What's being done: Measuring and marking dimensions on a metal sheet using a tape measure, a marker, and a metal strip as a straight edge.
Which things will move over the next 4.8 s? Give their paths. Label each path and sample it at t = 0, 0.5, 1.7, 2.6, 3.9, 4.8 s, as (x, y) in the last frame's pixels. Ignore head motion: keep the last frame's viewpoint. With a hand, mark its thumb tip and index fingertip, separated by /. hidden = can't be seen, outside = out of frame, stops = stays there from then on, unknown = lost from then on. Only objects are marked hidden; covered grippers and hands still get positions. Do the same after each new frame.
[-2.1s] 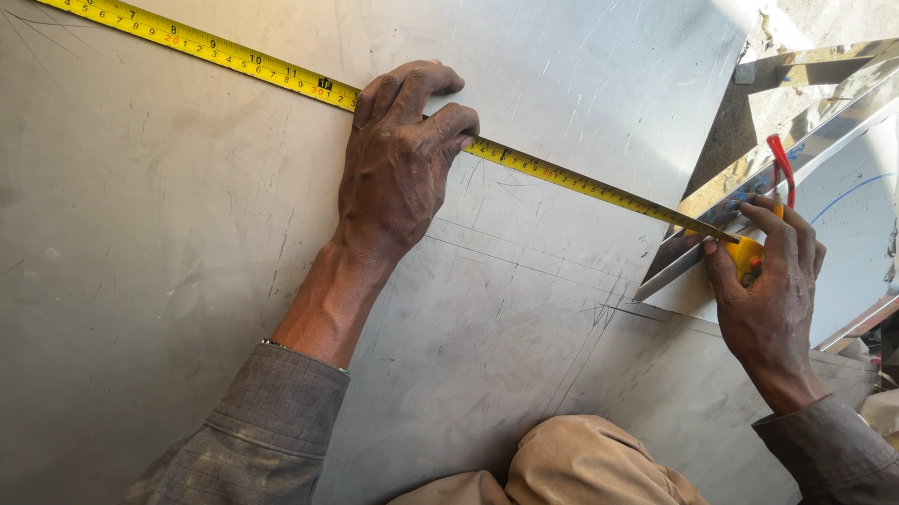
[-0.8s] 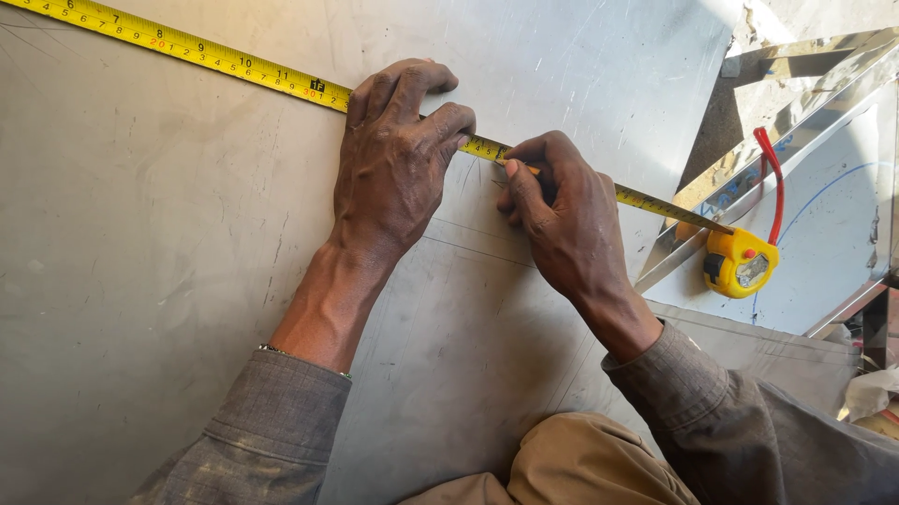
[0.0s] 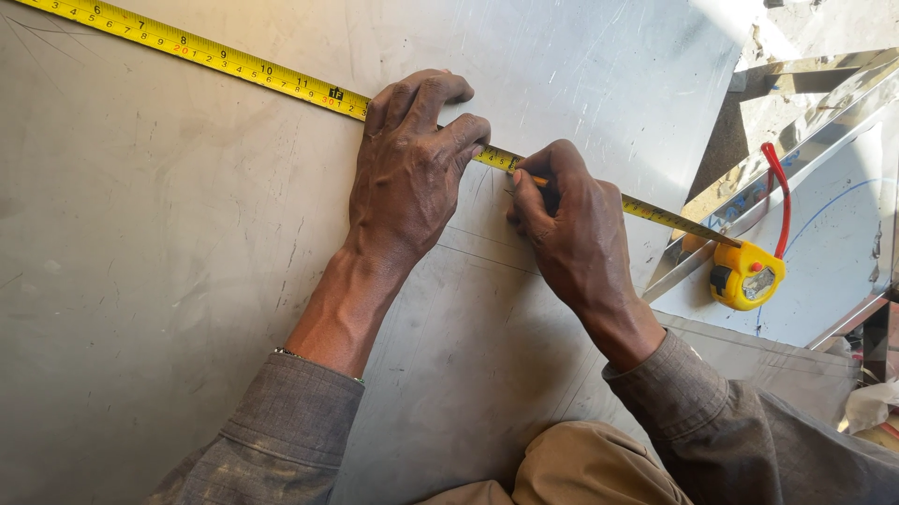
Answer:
yellow tape measure with red strap: (746, 275) (747, 272) (731, 251) (800, 219) (497, 71) (307, 279)
left hand: (476, 143)/(480, 142) (476, 140)/(479, 144) (483, 146)/(484, 144) (499, 137)/(472, 138) outside (174, 504)/(175, 489)
right hand: (518, 173)/(523, 184) (520, 194)/(512, 217) (700, 225)/(693, 208) (793, 219)/(851, 185) (461, 130)/(526, 75) (208, 494)/(256, 352)

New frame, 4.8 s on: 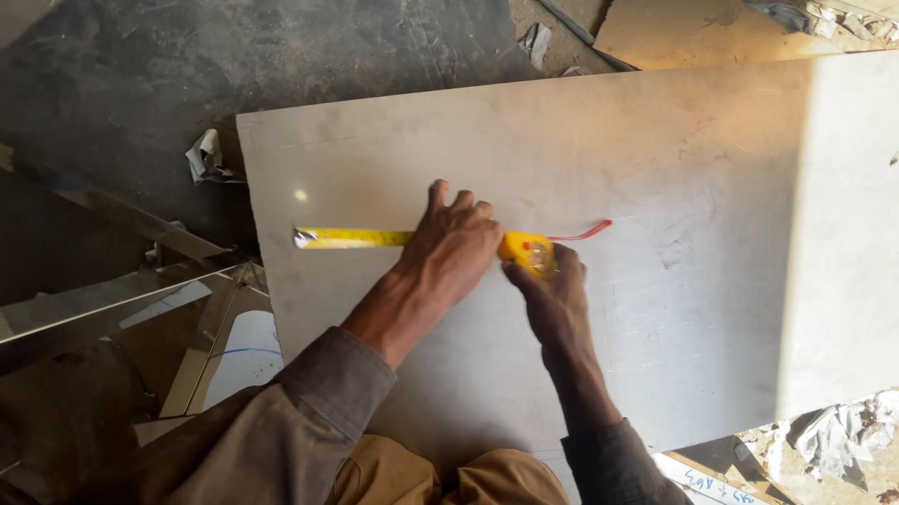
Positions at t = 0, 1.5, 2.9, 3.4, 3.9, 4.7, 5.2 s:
yellow tape measure with red strap: (527, 254) (203, 134) hidden (204, 149) stops
small orange marking scriber: hidden (434, 251) (571, 285) (563, 297) hidden hidden hidden
long metal strip: (702, 35) (702, 35) (788, 66) (594, 18) outside outside hidden
left hand: (476, 244)/(477, 241) (260, 94)/(235, 79) (599, 50)/(590, 38) unknown
right hand: (508, 259)/(556, 250) (435, 276)/(433, 267) (563, 299)/(560, 285) (557, 324)/(555, 301) (559, 299)/(551, 282) unknown

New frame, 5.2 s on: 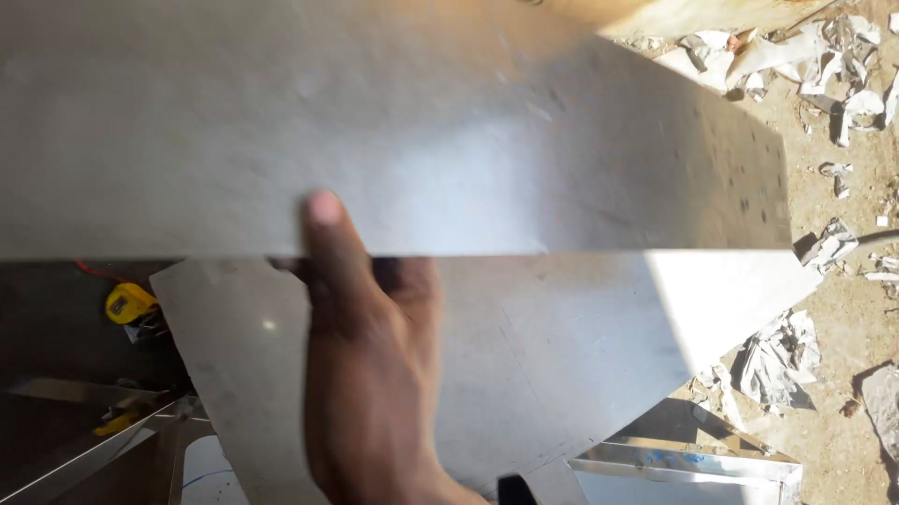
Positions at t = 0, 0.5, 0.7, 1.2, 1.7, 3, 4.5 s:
long metal strip: (379, 140) (497, 320) (506, 318) (465, 298) (456, 299) (415, 274) (357, 214)
right hand: (331, 223)/(344, 289) (566, 350)/(586, 390) (591, 340)/(601, 362) (586, 316)/(597, 328) (583, 313)/(585, 319) (473, 249)/(501, 229) (427, 200)/(447, 177)

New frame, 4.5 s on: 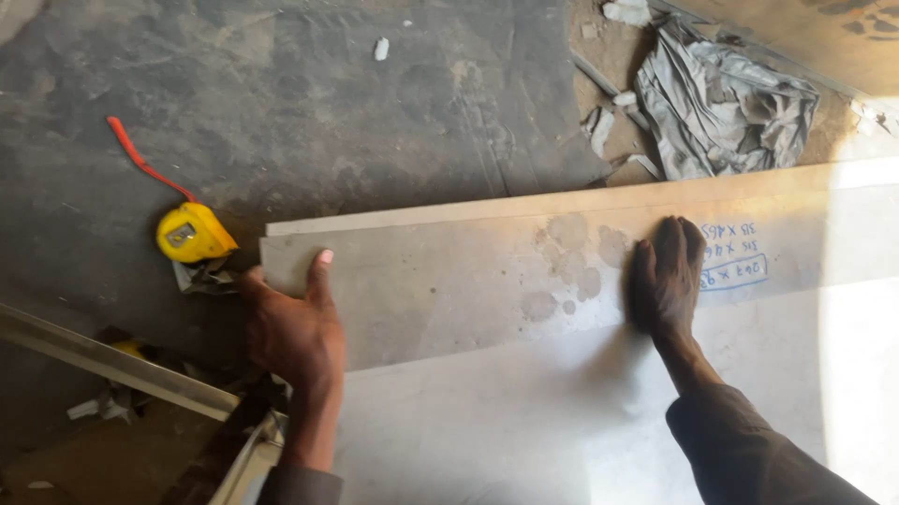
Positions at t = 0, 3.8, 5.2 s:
long metal strip: (646, 264) (666, 265) (561, 253)
left hand: (331, 254)/(265, 266) (289, 232)/(286, 260) (356, 195)/(336, 198)
right hand: (642, 235)/(671, 213) (790, 332)/(784, 310) (649, 293)/(670, 260)

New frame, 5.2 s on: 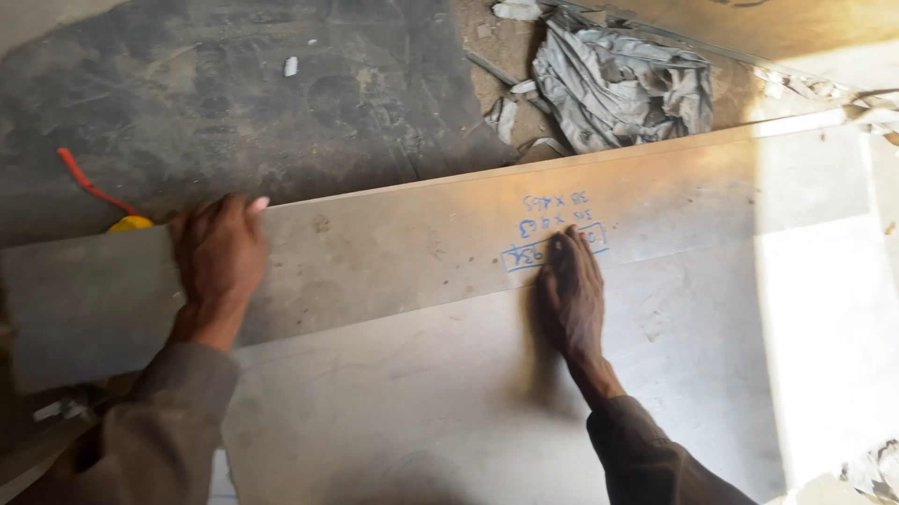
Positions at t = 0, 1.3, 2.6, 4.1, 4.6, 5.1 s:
long metal strip: (457, 238) (427, 250) (424, 254) (462, 246) (464, 242) (460, 251)
left hand: (261, 204)/(246, 209) (189, 232)/(191, 235) (195, 227)/(200, 226) (175, 226)/(188, 238) (192, 216)/(169, 254) (170, 224)/(172, 239)
right hand: (546, 268)/(560, 234) (602, 218)/(621, 197) (608, 225)/(623, 200) (635, 223)/(650, 200) stops

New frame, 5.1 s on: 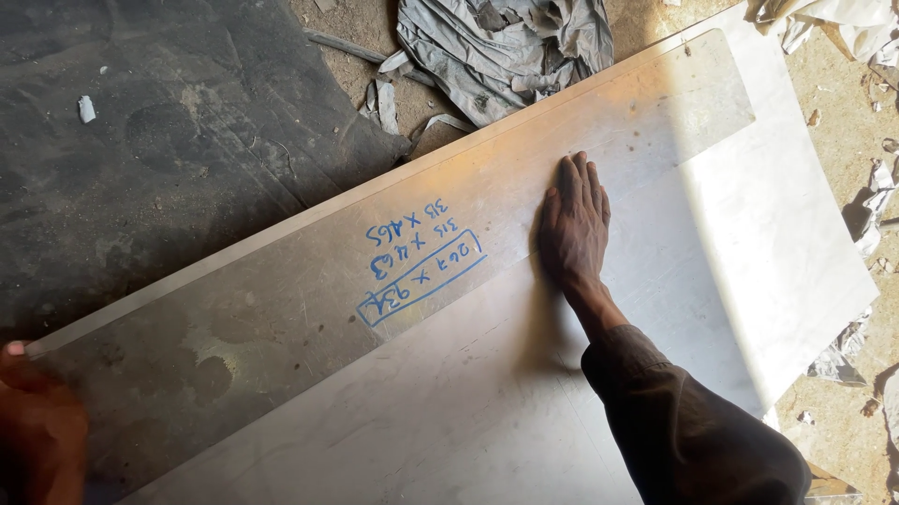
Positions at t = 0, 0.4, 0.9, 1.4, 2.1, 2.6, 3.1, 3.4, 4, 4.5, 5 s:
small orange marking scriber: hidden hidden hidden hidden hidden hidden (477, 143) (502, 130) (527, 121) (567, 104) hidden
long metal strip: (377, 274) (350, 284) (355, 286) (379, 264) (380, 261) (381, 260) (379, 261) (380, 260) (378, 260) (377, 258) (374, 271)
left hand: (10, 342)/(23, 356) (36, 361)/(43, 341) (46, 385)/(55, 342) (5, 353)/(26, 341) (440, 257)/(425, 225) (441, 256)/(426, 227) (439, 259)/(423, 227) (432, 258)/(420, 226) (431, 257)/(419, 225) (435, 256)/(419, 227) (435, 257)/(424, 219)
right hand: (557, 194)/(568, 159) (557, 194)/(567, 161) (563, 194)/(571, 163) (558, 193)/(567, 162) (549, 186)/(561, 160) (526, 130)/(526, 124) (480, 131)/(469, 130) (513, 113)/(511, 128) (527, 102)/(528, 110) (585, 99)/(570, 101) (386, 192)/(378, 196)

